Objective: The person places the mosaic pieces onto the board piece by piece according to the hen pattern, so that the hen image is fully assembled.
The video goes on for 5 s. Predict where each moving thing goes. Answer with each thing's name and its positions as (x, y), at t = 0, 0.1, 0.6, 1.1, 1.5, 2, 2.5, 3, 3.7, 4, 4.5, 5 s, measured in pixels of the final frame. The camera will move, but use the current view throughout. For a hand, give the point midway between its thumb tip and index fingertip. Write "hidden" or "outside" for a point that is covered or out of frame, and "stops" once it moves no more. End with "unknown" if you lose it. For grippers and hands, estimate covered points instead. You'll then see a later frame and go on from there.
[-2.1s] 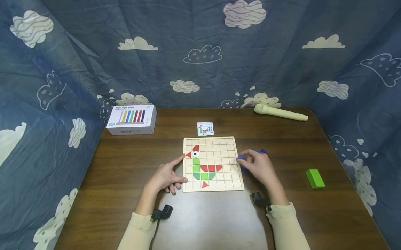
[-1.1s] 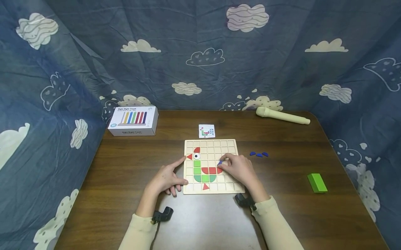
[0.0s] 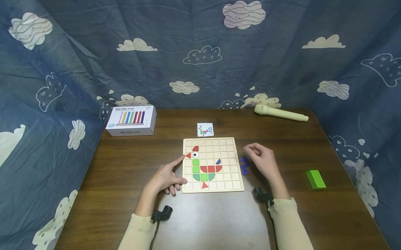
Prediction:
blue semicircle mosaic piece: (243, 160) (243, 160) (243, 160) (246, 156) (246, 157) (247, 156) (248, 156) (247, 156) (226, 154) stops
right hand: (248, 149) (254, 149) (247, 159) (251, 155) (249, 156) (251, 156) (251, 155) (251, 156) (231, 153) stops

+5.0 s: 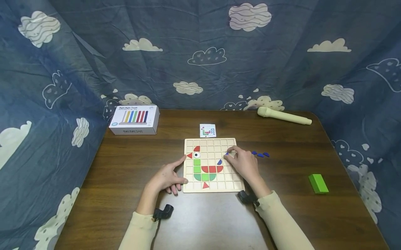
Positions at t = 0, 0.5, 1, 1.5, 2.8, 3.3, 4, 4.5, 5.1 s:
blue semicircle mosaic piece: (248, 165) (248, 165) (247, 164) (248, 162) (228, 162) stops
right hand: (233, 152) (256, 155) (253, 163) (252, 161) (233, 162) (233, 161) (252, 156) (251, 168) (251, 164)

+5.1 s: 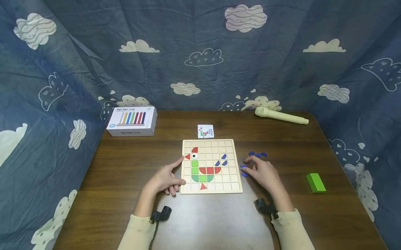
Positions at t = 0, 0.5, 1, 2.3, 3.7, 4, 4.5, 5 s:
blue semicircle mosaic piece: (243, 166) (244, 165) (244, 164) (226, 170) stops
blue semicircle mosaic piece: (245, 175) (245, 175) (245, 175) hidden (245, 173) (245, 171) (240, 161) (232, 155)
right hand: (249, 164) (250, 163) (249, 164) (231, 169) (250, 173) (251, 172) (246, 162) (238, 155)

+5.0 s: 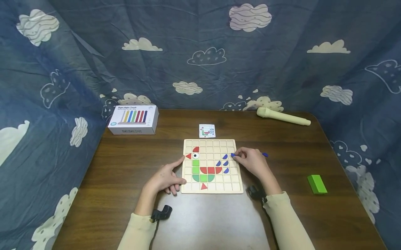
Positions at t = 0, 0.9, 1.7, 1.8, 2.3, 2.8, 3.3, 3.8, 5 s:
blue semicircle mosaic piece: (259, 155) (259, 155) (259, 155) (259, 155) (258, 156) (259, 157) (248, 159) (234, 162) (232, 163)
right hand: (239, 156) (237, 156) (265, 154) (265, 155) (265, 156) (266, 156) (254, 160) (240, 163) (239, 163)

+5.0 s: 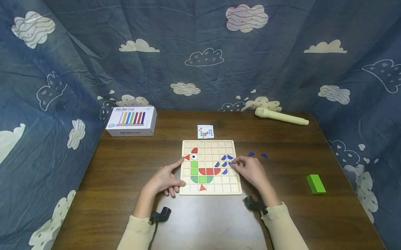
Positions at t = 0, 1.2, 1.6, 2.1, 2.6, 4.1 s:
blue semicircle mosaic piece: (264, 156) (264, 155) (263, 157) (262, 157) (239, 166) (232, 171)
right hand: (237, 163) (270, 154) (271, 154) (268, 156) (245, 167) (257, 155)

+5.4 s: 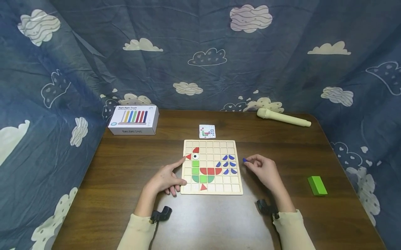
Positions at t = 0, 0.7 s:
blue semicircle mosaic piece: (245, 160) (235, 179)
right hand: (251, 161) (241, 179)

